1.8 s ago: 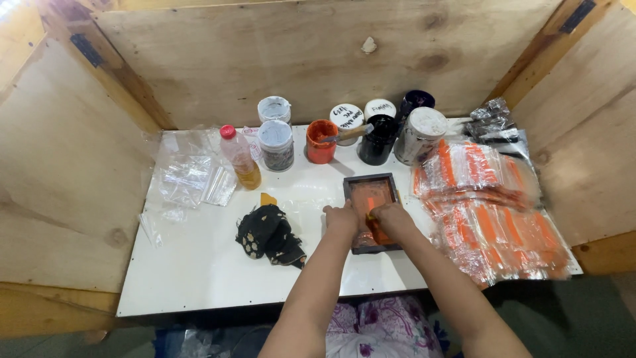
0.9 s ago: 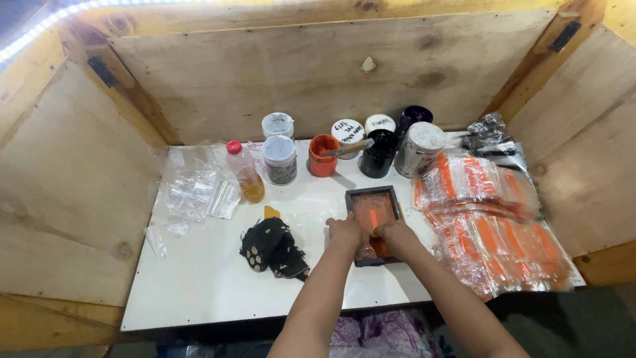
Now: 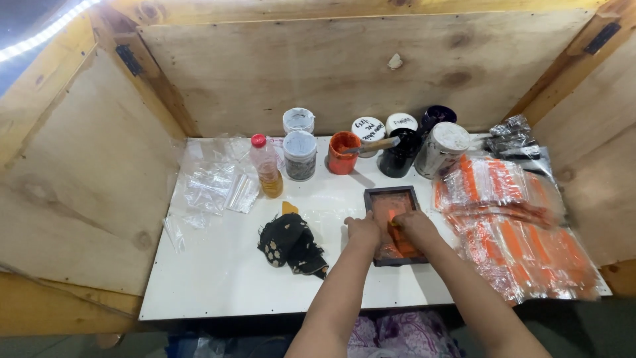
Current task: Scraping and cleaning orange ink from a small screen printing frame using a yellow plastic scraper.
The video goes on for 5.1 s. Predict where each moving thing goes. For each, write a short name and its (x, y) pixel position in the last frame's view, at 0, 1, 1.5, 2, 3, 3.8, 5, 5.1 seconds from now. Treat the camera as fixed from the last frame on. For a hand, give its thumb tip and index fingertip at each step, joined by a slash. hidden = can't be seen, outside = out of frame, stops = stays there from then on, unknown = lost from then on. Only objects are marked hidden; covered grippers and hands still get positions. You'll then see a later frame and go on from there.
yellow plastic scraper: (393, 223) (393, 224) (407, 206) (398, 219) (388, 218) (393, 243) (393, 213) (394, 209)
right hand: (401, 227)/(397, 227) (399, 230)/(394, 226) (407, 205)/(403, 202) (402, 225)/(401, 222) (393, 221)/(390, 221) (404, 244)/(396, 243) (397, 215)/(392, 210) (397, 210)/(394, 207)

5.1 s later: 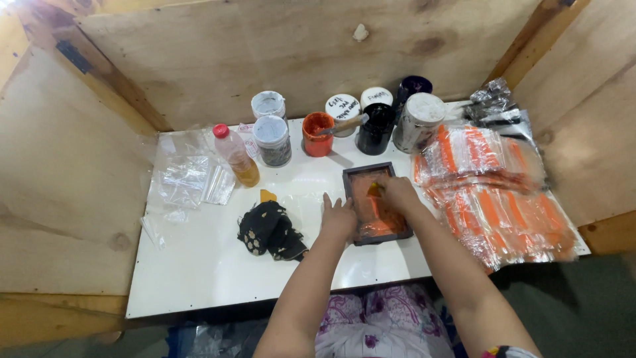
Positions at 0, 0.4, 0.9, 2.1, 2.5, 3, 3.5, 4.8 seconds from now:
yellow plastic scraper: (376, 188) (374, 178) (366, 191) (376, 219) (381, 188) (368, 195) (373, 217) (380, 225)
left hand: (359, 238)/(353, 211) (353, 235)/(353, 213) (350, 232)/(354, 212) (345, 220)/(353, 199) (345, 222)/(353, 206) (345, 218)/(353, 206) (345, 217)/(353, 206) (367, 246)/(359, 228)
right hand: (379, 189)/(376, 185) (379, 178)/(372, 176) (374, 187)/(367, 188) (384, 219)/(374, 216) (384, 193)/(381, 187) (374, 191)/(371, 193) (380, 223)/(375, 221) (387, 227)/(381, 221)

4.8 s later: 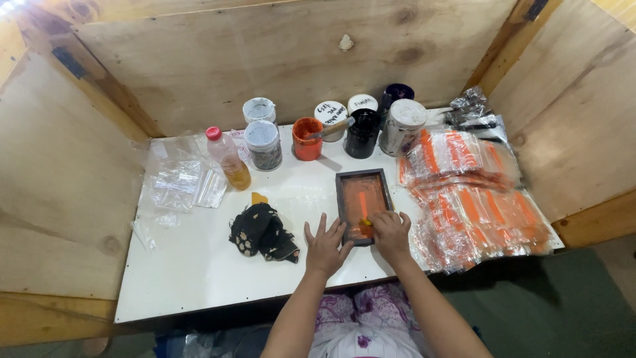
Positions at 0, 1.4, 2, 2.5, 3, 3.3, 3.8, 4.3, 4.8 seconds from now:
yellow plastic scraper: (366, 223) (366, 227) (375, 225) (380, 224) (382, 223) (388, 220) (386, 218) (373, 223) (368, 228)
right hand: (373, 224)/(367, 218) (372, 224)/(369, 221) (377, 226)/(376, 222) (378, 228)/(382, 228) (380, 226)/(383, 224) (389, 223)/(390, 222) (387, 222)/(388, 221) (377, 228)/(375, 220) (366, 235)/(366, 225)

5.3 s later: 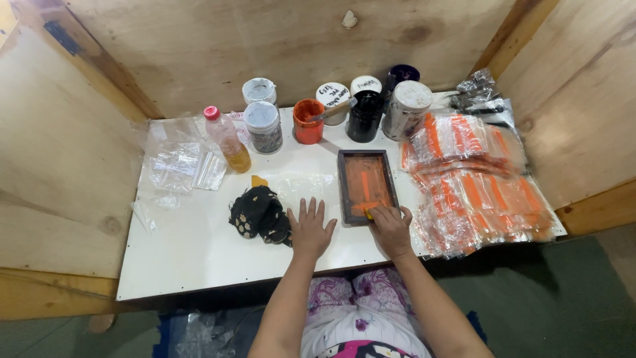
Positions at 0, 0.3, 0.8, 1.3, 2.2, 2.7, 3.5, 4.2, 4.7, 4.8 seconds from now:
yellow plastic scraper: (369, 213) (371, 215) (403, 196) (388, 189) (337, 214) (336, 215) (340, 206) (339, 178) (323, 174) (323, 175)
small dark screen printing frame with orange ink: (368, 187) (369, 187) (381, 169) (370, 167) (335, 187) stops
left hand: (335, 218)/(322, 205) (331, 219)/(321, 207) (329, 221)/(321, 208) (330, 222)/(321, 208) (312, 212)/(308, 200) (314, 211)/(310, 201) (329, 214)/(313, 197) (340, 219)/(313, 197) stops
right hand: (369, 220)/(369, 211) (370, 221)/(371, 212) (392, 206)/(400, 192) (375, 199)/(383, 186) (339, 218)/(337, 211) (336, 223)/(336, 213) (345, 205)/(340, 202) (344, 177)/(342, 173) (324, 172)/(325, 174) (326, 174)/(326, 176)

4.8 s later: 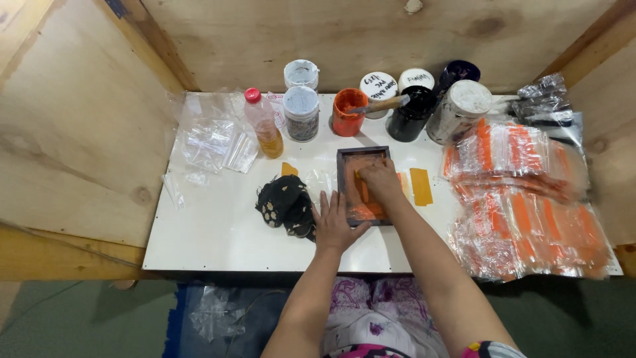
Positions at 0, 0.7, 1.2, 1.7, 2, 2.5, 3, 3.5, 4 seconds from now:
yellow plastic scraper: (359, 174) (355, 186) (359, 201) (359, 169) (356, 174) (360, 196) (364, 206) (363, 164) (362, 202)
right hand: (362, 174)/(362, 176) (358, 192)/(357, 190) (365, 203)/(364, 204) (367, 168)/(362, 169) (362, 175)/(357, 176) (362, 204)/(360, 201) (367, 207)/(368, 209) (368, 166)/(364, 163) (365, 207)/(366, 206)

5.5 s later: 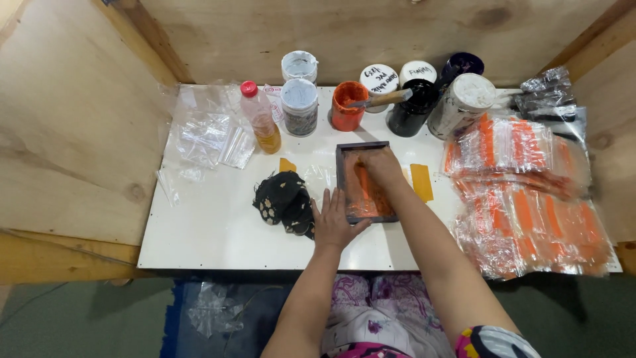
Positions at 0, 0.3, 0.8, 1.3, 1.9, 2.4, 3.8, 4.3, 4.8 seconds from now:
yellow plastic scraper: (359, 164) (360, 177) (363, 205) (377, 190) (366, 204) (364, 205) (364, 209) (366, 209) (367, 195)
right hand: (362, 160)/(363, 166) (360, 184)/(361, 186) (366, 209)/(367, 204) (378, 189)/(379, 182) (368, 213)/(368, 200) (373, 203)/(364, 200) (368, 213)/(366, 207) (364, 216)/(368, 212) (372, 194)/(365, 193)

